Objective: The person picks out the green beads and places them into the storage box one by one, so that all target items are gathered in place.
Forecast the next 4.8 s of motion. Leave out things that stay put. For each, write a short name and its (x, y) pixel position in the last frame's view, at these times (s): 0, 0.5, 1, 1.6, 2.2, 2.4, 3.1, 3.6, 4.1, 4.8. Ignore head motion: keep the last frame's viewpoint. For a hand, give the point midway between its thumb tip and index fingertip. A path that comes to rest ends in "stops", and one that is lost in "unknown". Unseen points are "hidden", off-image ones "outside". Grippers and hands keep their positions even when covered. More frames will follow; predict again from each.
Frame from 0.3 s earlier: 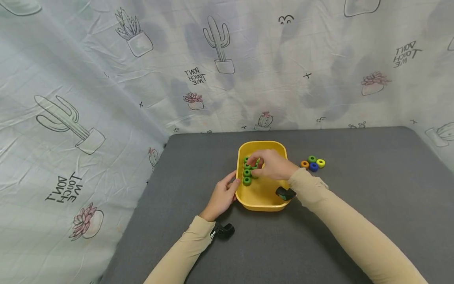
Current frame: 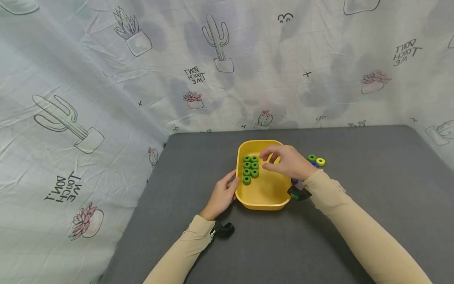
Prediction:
green ring bead: (311, 158) (311, 158) (311, 158) (312, 157) (313, 155) (312, 153) (294, 152) (279, 159) (262, 161) (256, 167)
right hand: (261, 164) (295, 149) (309, 150) (309, 155) (310, 154) (309, 151) (292, 151) (276, 159) (259, 163) (251, 169)

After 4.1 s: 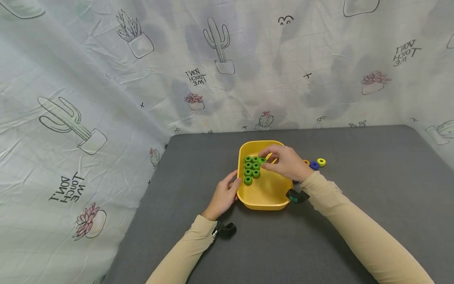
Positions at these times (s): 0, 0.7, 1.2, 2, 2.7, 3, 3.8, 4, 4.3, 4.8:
green ring bead: (262, 161) (256, 167) (256, 176) (256, 179) stops
right hand: (260, 163) (252, 169) (253, 179) (252, 181) (265, 155) (278, 151) (303, 144) (309, 143) stops

